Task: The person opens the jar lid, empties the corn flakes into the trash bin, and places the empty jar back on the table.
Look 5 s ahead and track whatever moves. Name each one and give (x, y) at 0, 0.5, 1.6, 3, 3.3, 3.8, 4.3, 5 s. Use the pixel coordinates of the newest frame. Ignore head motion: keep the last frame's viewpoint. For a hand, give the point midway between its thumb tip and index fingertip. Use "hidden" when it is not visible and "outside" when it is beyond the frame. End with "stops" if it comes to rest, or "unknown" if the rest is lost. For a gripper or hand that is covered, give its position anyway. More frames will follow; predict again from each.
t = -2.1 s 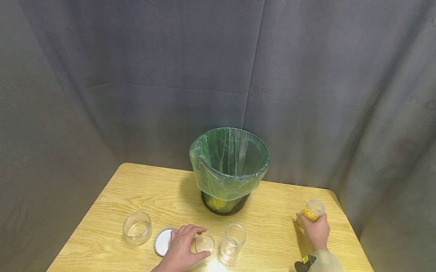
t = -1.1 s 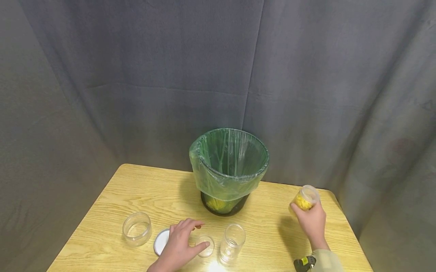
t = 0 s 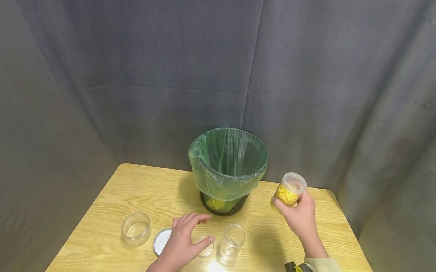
clear jar of corn flakes: (287, 193) (277, 198) (241, 230) (222, 252) (219, 251) (218, 245) stops
translucent plastic jar lid: (294, 182) (281, 186) (235, 217) (215, 237) (213, 236) (211, 231) stops
left hand: (214, 222) (216, 219) (221, 220) (223, 233) (219, 232) (219, 227) (222, 228) (215, 230)
right hand: (277, 189) (265, 194) (232, 225) (212, 246) (211, 243) (217, 240) (214, 238) (213, 240)

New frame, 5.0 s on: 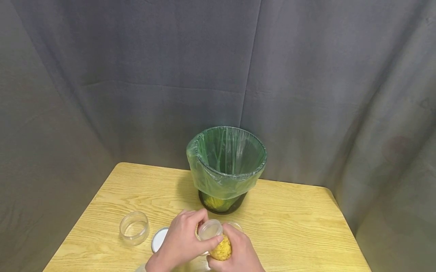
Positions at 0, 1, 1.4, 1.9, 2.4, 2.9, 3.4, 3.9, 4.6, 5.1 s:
left hand: (214, 229) (220, 225) (217, 227) (219, 223) (222, 224) (219, 227) (220, 225) (220, 227) (215, 230) (221, 226)

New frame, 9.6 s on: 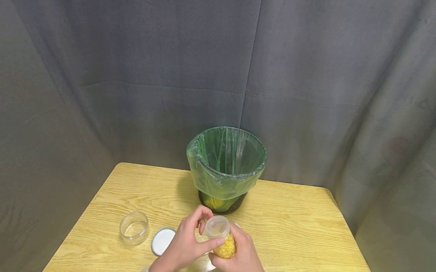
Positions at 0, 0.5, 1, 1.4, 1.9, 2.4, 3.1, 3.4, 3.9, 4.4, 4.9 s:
clear jar of corn flakes: (223, 242) (224, 242) (223, 242) (223, 241) (227, 237) (240, 224) (259, 199) (262, 191) (263, 180) (267, 174) (266, 169)
translucent plastic jar lid: (217, 227) (217, 227) (216, 227) (208, 219) (206, 218) (206, 219) (205, 220) (206, 220) (207, 221) stops
left hand: (219, 224) (221, 220) (222, 222) (214, 214) (211, 213) (210, 214) (209, 214) stops
right hand: (214, 233) (214, 233) (214, 234) (216, 239) (219, 234) (232, 221) (252, 200) (257, 194) (261, 186) (265, 177) (265, 171)

